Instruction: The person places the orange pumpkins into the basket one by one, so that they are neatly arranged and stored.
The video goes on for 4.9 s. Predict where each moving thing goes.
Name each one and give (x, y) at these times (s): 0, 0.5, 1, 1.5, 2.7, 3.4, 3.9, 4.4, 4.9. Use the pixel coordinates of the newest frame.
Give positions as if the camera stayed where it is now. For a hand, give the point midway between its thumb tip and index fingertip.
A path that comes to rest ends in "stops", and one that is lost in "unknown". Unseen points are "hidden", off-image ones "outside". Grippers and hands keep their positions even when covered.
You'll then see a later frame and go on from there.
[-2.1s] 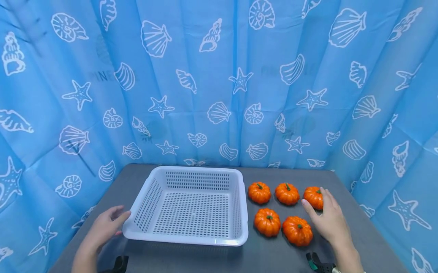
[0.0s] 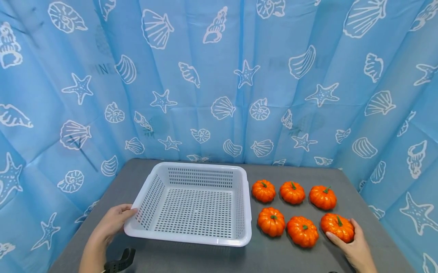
small orange pumpkin: (337, 227) (336, 227) (337, 227) (338, 227) (335, 212) (316, 196) (296, 188) (282, 174) (263, 164)
right hand: (346, 224) (345, 223) (344, 223) (345, 223) (342, 208) (321, 193) (302, 183) (286, 170) (267, 161)

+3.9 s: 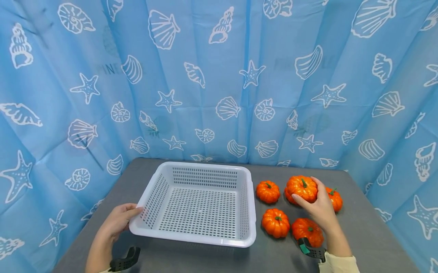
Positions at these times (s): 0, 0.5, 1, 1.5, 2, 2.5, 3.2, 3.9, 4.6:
small orange pumpkin: (302, 190) (287, 175) (268, 165) (247, 158) (226, 158) (204, 162) (187, 169) (175, 184) (174, 190)
right hand: (308, 184) (292, 171) (271, 162) (250, 156) (229, 156) (207, 161) (190, 168) (177, 185) (176, 191)

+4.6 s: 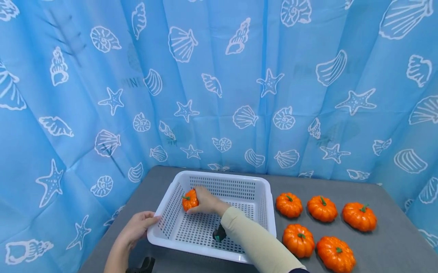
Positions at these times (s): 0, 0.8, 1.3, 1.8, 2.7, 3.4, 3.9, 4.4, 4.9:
right hand: (193, 201) (194, 200) (196, 202) (197, 201) (201, 193) (217, 172) (237, 161) (272, 161) (298, 171)

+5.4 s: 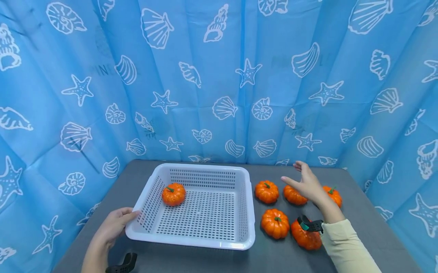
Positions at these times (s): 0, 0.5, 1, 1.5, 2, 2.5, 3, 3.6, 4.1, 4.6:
right hand: (294, 168) (317, 187) (326, 211) (318, 222) (315, 224) (312, 227) stops

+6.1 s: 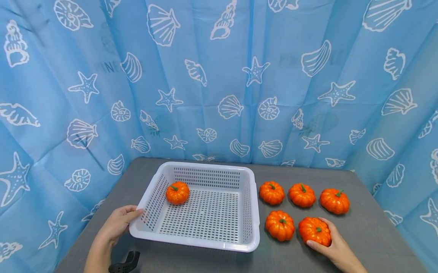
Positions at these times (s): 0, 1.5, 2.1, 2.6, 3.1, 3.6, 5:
small orange pumpkin: (315, 232) (298, 197) (270, 173) (256, 166) (242, 161) (223, 161) (201, 181)
right hand: (318, 227) (300, 192) (274, 170) (259, 163) (244, 159) (225, 159) (200, 182)

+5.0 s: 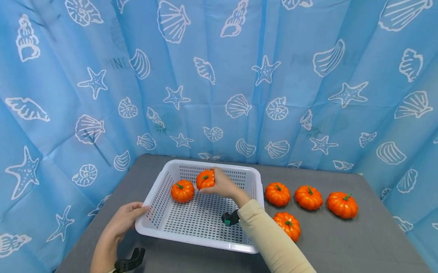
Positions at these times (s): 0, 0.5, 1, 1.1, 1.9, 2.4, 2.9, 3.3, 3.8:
small orange pumpkin: (207, 180) (204, 188) (205, 193) stops
right hand: (206, 181) (206, 189) (208, 193) (208, 192) (210, 194) (212, 196) (215, 194) (223, 178) (251, 170)

